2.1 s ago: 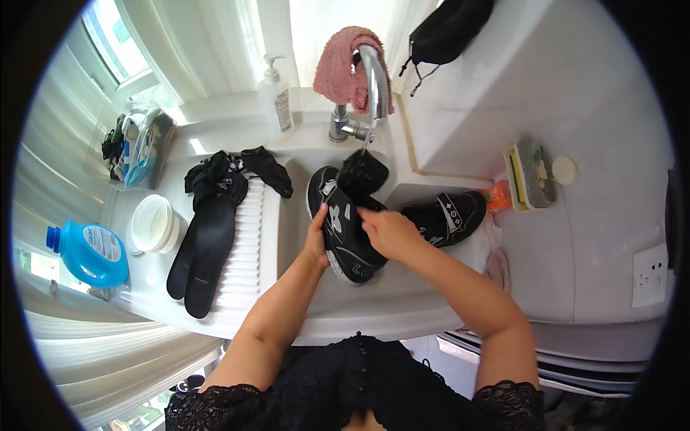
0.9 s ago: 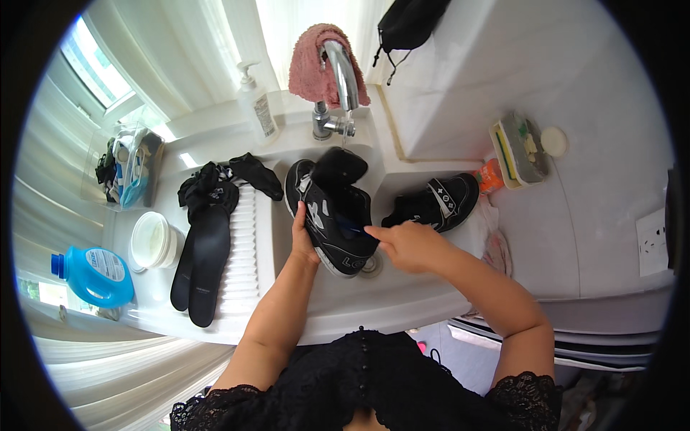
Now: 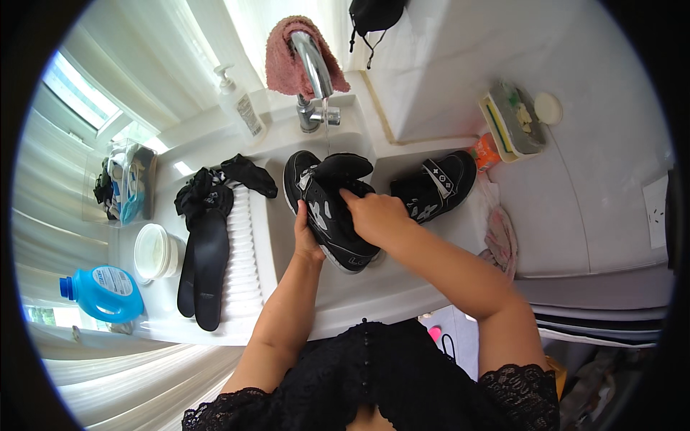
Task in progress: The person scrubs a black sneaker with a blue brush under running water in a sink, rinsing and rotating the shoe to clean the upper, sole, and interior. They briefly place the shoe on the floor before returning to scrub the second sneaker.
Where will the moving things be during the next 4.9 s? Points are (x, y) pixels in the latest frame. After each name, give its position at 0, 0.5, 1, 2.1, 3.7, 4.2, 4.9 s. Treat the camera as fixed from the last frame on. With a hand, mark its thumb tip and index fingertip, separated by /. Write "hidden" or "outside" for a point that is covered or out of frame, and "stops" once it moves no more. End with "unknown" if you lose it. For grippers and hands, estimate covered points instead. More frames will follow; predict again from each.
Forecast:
black sneaker: (332, 210) (345, 218) (335, 212) (272, 174) (292, 188) (290, 197) (295, 186)
blue brush: hidden hidden hidden (341, 203) (346, 197) (363, 207) (358, 155)
left hand: (298, 199)/(327, 190) (309, 199)/(340, 198) (304, 198)/(331, 193) (265, 193)/(257, 164) (293, 182)/(277, 175) (282, 199)/(274, 186) (273, 203)/(285, 179)
right hand: (355, 211)/(346, 195) (362, 205)/(357, 204) (352, 198)/(347, 195) (348, 205)/(339, 200) (378, 229)/(374, 212) (393, 236)/(394, 218) (369, 191)/(374, 188)

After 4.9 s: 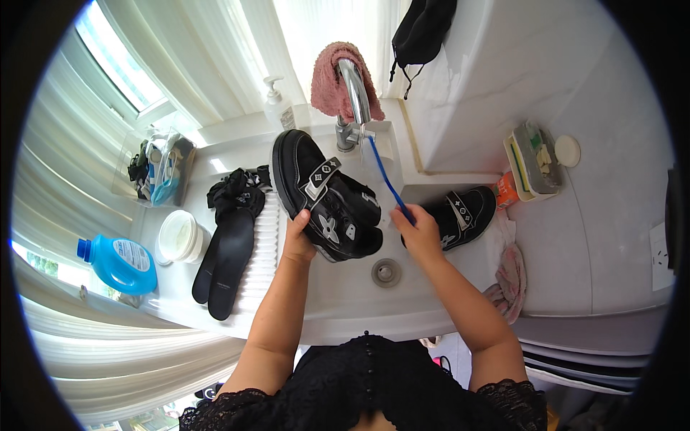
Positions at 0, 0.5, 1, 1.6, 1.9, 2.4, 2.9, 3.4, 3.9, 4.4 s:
black sneaker: (326, 199) (334, 175) (331, 182) (327, 178) (329, 190) (303, 177) (316, 184) (329, 175) (318, 189) (319, 189)
blue brush: (387, 179) (402, 263) (395, 236) stops
left hand: (303, 211)/(317, 191) (331, 181)/(308, 172) (318, 191)/(319, 170) (320, 194)/(318, 173) (328, 201)/(321, 179) (299, 185)/(293, 167) (319, 194)/(299, 170) (338, 183)/(308, 182) (321, 194)/(300, 183) (316, 200)/(310, 181)
right hand: (393, 214)/(398, 211) (416, 284)/(423, 277) (357, 172)/(368, 159) (347, 157)/(341, 161) (340, 153)/(354, 170) (345, 193)/(349, 190) (357, 210)/(357, 203) (349, 181)/(361, 186) (352, 193)/(359, 205) (371, 177)/(363, 187)

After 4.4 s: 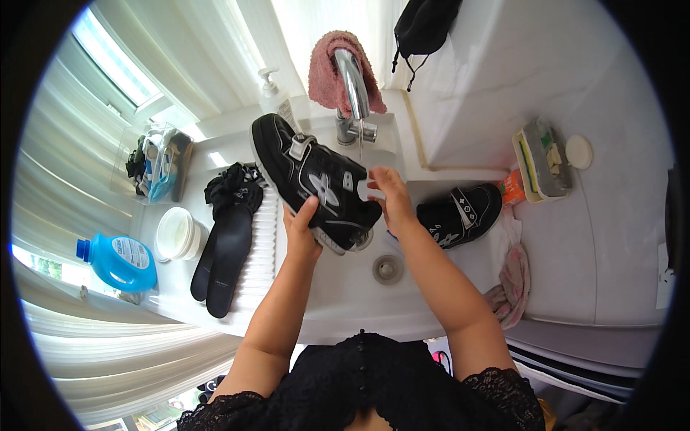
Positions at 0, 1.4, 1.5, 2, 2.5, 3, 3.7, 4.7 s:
black sneaker: (316, 185) (369, 205) (366, 204) (332, 200) (325, 201) (320, 194) (327, 189) (316, 185)
left hand: (313, 198)/(307, 177) (373, 219)/(351, 202) (368, 219)/(346, 200) (330, 208)/(325, 198) (317, 210)/(322, 191) (313, 214)/(321, 178) (313, 196)/(309, 177) (341, 200)/(331, 181)
right hand: (370, 172)/(362, 182) (373, 253)/(389, 221) (370, 255)/(385, 221) (384, 166)/(381, 155) (365, 199)/(363, 175) (368, 218)/(375, 152) (420, 182)/(398, 169) (375, 192)/(385, 174)

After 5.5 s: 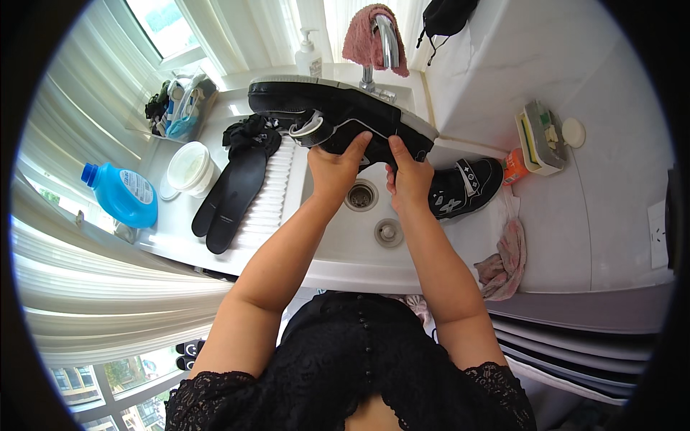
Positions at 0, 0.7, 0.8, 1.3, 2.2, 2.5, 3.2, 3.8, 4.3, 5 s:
black sneaker: (343, 119) (343, 112) (347, 110) (362, 125) (349, 129) (350, 129) (357, 109) (367, 112) (371, 120) (356, 141)
left hand: (364, 135)/(357, 130) (374, 143)/(366, 138) (377, 144)/(368, 137) (303, 131)/(348, 126) (294, 135)/(328, 105) (299, 139)/(336, 102) (308, 102)/(341, 86) (313, 102)/(354, 82) (283, 97)/(341, 92) (312, 102)/(330, 94)
right hand: (392, 135)/(398, 148) (395, 139)/(388, 159) (396, 140)/(388, 159) (380, 156)/(411, 148) (429, 148)/(408, 136) (436, 129)/(413, 114) (419, 137)/(393, 126) (437, 142)/(412, 129) (439, 139)/(399, 128) (402, 161)/(388, 151)

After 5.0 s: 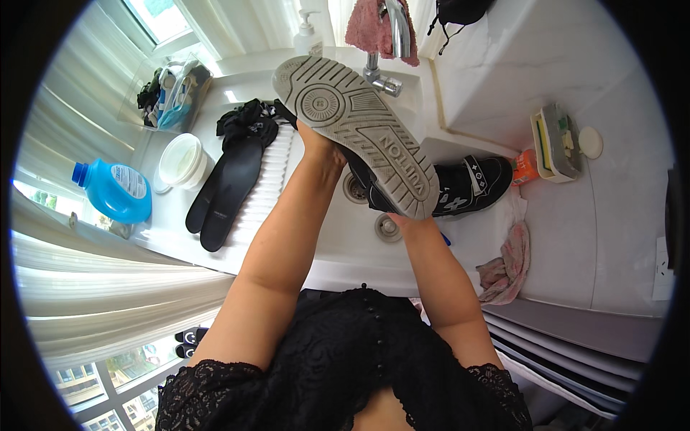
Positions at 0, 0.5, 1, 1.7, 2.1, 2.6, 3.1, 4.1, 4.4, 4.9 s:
black sneaker: (359, 135) (360, 114) (348, 121) (351, 121) (377, 118) (361, 125) (366, 120) (364, 128) (385, 140) (343, 184)
left hand: (311, 92)/(332, 83) (330, 102)/(357, 91) (319, 101)/(346, 88) (326, 103)/(353, 90) (343, 94)/(378, 94) (328, 91)/(355, 78) (328, 88)/(359, 75) (335, 121)/(375, 128) (345, 130)/(343, 132) (278, 202)/(290, 194)
right hand: (408, 157)/(393, 145) (406, 151)/(382, 144) (393, 140)/(376, 136) (403, 143)/(383, 140) (422, 136)/(401, 119) (398, 141)/(382, 130) (411, 152)/(393, 152) (421, 158)/(395, 162) (418, 165)/(402, 130) (380, 195)/(370, 141)

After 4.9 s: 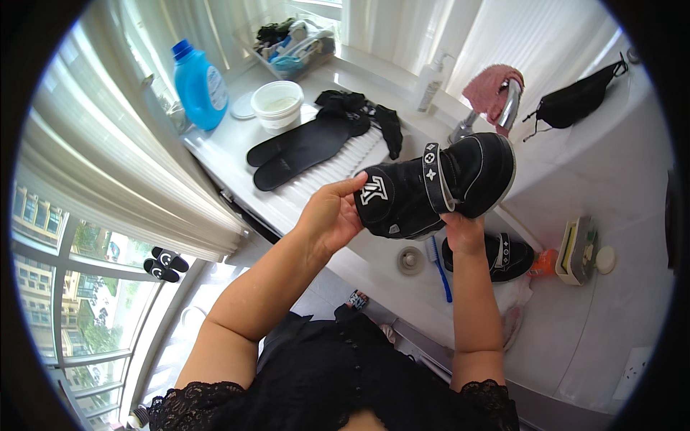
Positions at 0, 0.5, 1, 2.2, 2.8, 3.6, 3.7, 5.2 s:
black sneaker: (433, 186) (163, 266) (131, 295) (180, 245) (154, 247) hidden hidden hidden
black sneaker: (498, 256) (498, 256) hidden hidden hidden (490, 255) (493, 252) (410, 210)
left hand: (363, 177)/(373, 177) (158, 268)/(177, 260) (148, 311)/(155, 306) (193, 303)/(198, 303) (184, 295)/(188, 293) (279, 225)/(293, 224) (301, 224)/(315, 224) (393, 238)/(396, 223)
right hand: (440, 216)/(452, 174) (208, 281)/(203, 233) (155, 284)/(157, 271) (180, 236)/(181, 227) (171, 285)/(169, 271) (458, 244)/(476, 238) (465, 245)/(482, 240) (474, 146)/(490, 152)

